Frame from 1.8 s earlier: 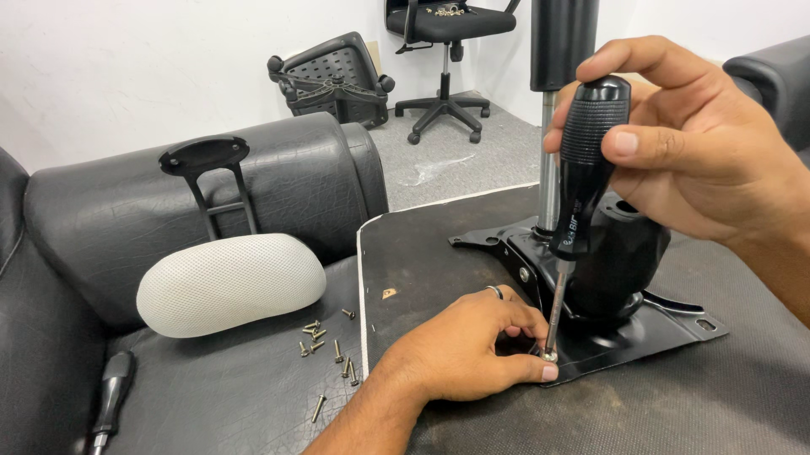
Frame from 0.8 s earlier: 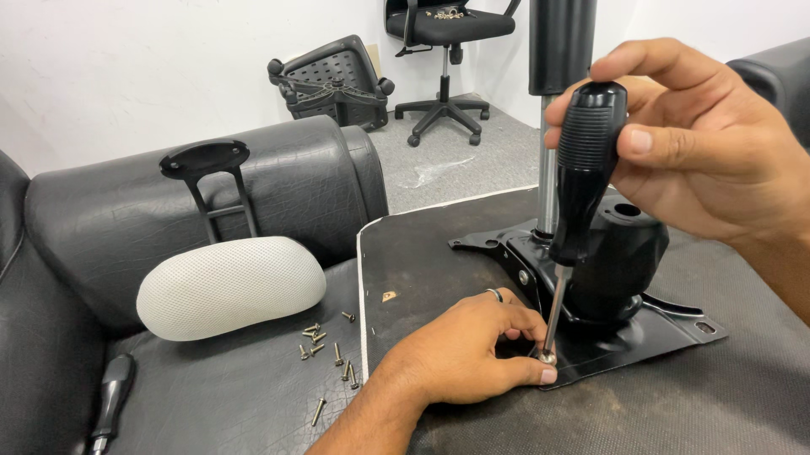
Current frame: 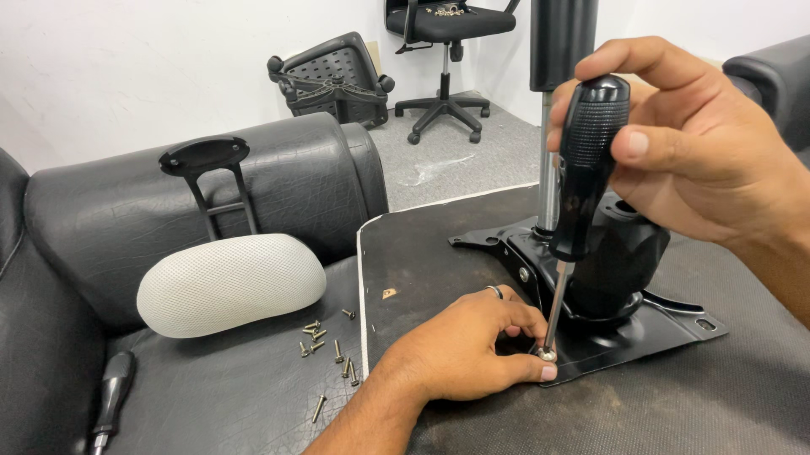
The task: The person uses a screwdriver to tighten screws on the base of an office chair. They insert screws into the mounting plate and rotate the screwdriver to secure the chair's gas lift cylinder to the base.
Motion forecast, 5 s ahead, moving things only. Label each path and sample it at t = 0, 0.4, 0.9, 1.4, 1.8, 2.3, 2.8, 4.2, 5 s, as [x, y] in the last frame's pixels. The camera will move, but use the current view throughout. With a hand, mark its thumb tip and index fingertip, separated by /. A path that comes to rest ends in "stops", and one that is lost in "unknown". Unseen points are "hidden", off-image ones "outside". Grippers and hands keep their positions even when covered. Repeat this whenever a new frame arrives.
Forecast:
right hand: [621, 140]/[589, 79] [634, 137]/[592, 76] [640, 136]/[590, 77] [625, 138]/[573, 71] [631, 132]/[597, 75] [640, 132]/[602, 74] [628, 128]/[602, 71] [618, 134]/[588, 77] [629, 134]/[577, 70]

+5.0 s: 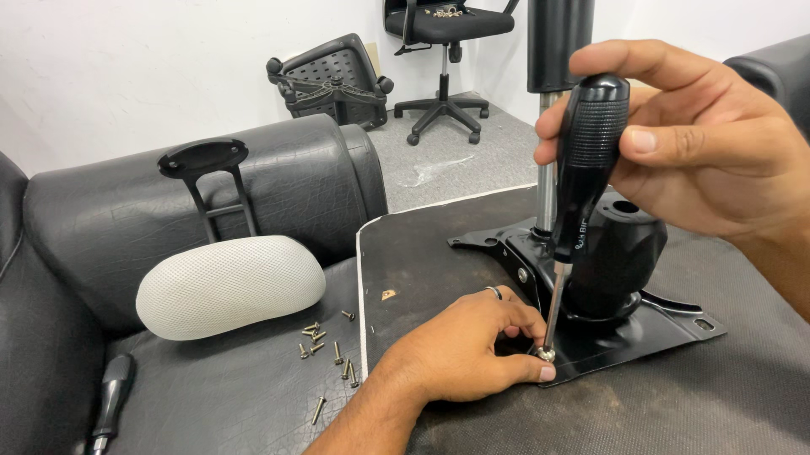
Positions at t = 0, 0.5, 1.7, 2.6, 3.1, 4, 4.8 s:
right hand: [631, 136]/[577, 72] [644, 121]/[606, 81] [642, 121]/[607, 80] [648, 115]/[605, 69] [654, 124]/[613, 73] [647, 117]/[608, 72] [652, 119]/[625, 78]

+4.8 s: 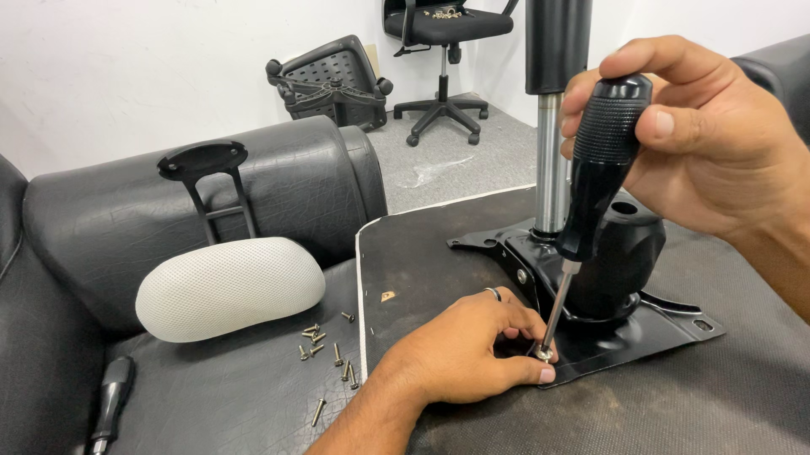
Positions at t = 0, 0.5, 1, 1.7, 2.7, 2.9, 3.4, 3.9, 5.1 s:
right hand: [650, 121]/[623, 80] [655, 120]/[612, 76] [652, 119]/[610, 76] [649, 121]/[612, 69] [652, 122]/[626, 67] [657, 118]/[613, 70] [661, 119]/[621, 72] [665, 126]/[628, 72] [653, 117]/[602, 70]

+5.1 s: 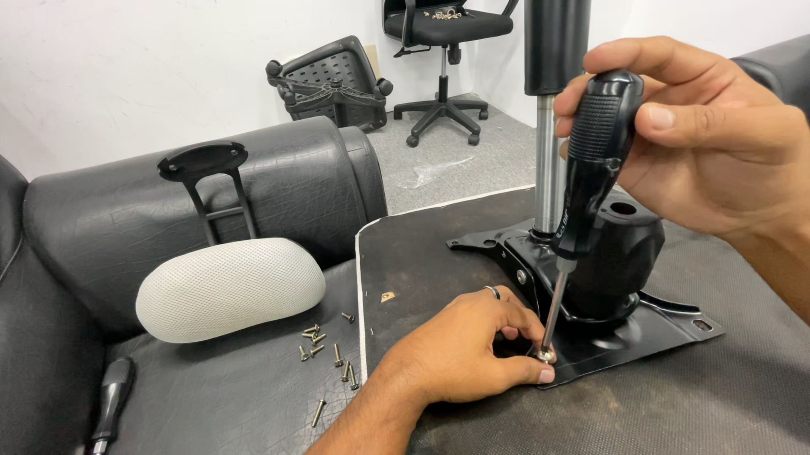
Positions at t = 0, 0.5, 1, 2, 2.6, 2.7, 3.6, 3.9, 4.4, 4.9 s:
black-handled screwdriver: [585, 201] [584, 202] [586, 201] [582, 200] [570, 205] [570, 205] [580, 193] [577, 196] [575, 197] [564, 201]
silver screw: [544, 356] [545, 355] [543, 355] [539, 353] [525, 350] [525, 350] [528, 350] [536, 348] [524, 335] [520, 332]
left hand: [552, 381]/[544, 354] [552, 381]/[544, 357] [553, 383]/[543, 359] [551, 382]/[540, 360] [547, 379]/[544, 362] [548, 381]/[542, 363] [548, 379]/[543, 361] [559, 383]/[536, 356] [544, 356]/[537, 344] [534, 350]/[542, 342]
right hand: [653, 117]/[602, 70] [650, 112]/[610, 65] [656, 121]/[618, 66] [651, 121]/[606, 62] [636, 130]/[589, 83] [639, 133]/[590, 87] [652, 117]/[607, 71] [645, 121]/[599, 79] [642, 124]/[596, 81] [607, 128]/[566, 100]

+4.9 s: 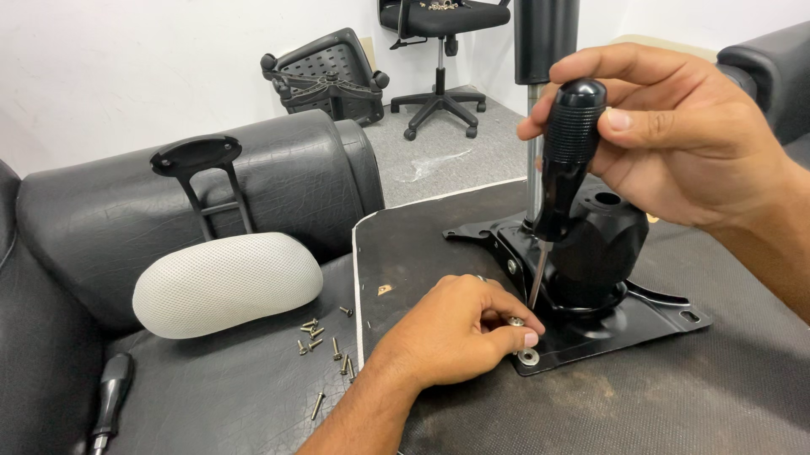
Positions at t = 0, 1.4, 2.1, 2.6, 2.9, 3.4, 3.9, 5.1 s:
black-handled screwdriver: [559, 191] [567, 203] [594, 206] [591, 213] [589, 210] [578, 210] [585, 202] [576, 211]
silver screw: [516, 324] [468, 247] [450, 212] [463, 220] [475, 217] [489, 234] [482, 213] [508, 227]
metal washer: [528, 358] [501, 260] [505, 205] [501, 221] [500, 230] [499, 238] [500, 207] [496, 224]
left hand: [530, 342]/[538, 333] [484, 248]/[488, 256] [487, 201]/[491, 204] [490, 224]/[484, 205] [476, 212]/[458, 202] [472, 213]/[467, 220] [489, 228]/[474, 219] [511, 239]/[498, 222]
right hand: [602, 115]/[561, 87] [604, 105]/[555, 90] [543, 206]/[563, 152] [519, 242]/[515, 215] [512, 244]/[520, 226] [508, 251]/[516, 229] [517, 220]/[508, 194] [507, 241]/[501, 213]

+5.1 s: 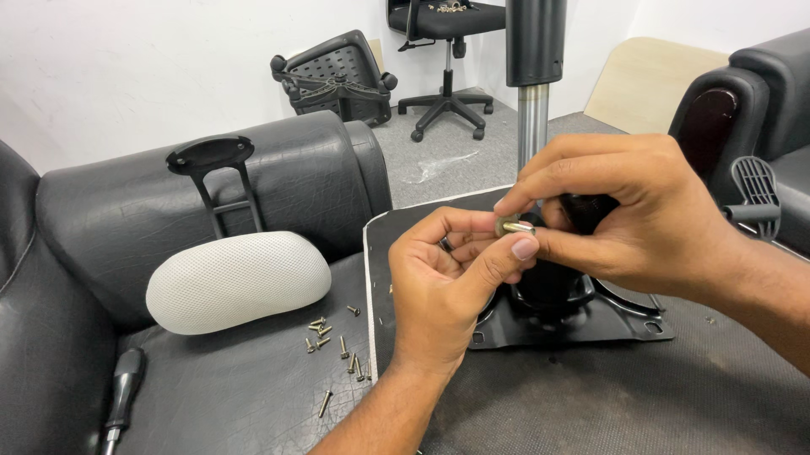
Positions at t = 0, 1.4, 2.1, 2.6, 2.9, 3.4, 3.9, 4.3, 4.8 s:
black-handled screwdriver: [587, 212] [536, 284] [538, 280] hidden hidden hidden [557, 235] outside [713, 241]
chair base with gas lift and mounting plate: [532, 222] [532, 222] [532, 222] [517, 212] [507, 219] [516, 216] [498, 197] [512, 199] [523, 193]
left hand: [520, 239]/[508, 223] [344, 385]/[341, 376] [497, 211]/[486, 170] [519, 226]/[512, 187] [490, 232]/[459, 184] [494, 170]/[453, 151] [487, 91]/[476, 91] [481, 87]/[474, 89] [489, 85]/[485, 80]
right hand: [516, 242]/[511, 214] [479, 335]/[467, 299] [480, 316]/[479, 293] [491, 307]/[494, 293] [493, 284]/[488, 266] [456, 342]/[453, 323] [505, 271]/[510, 275] [672, 94]/[661, 116] [686, 299]/[671, 297]

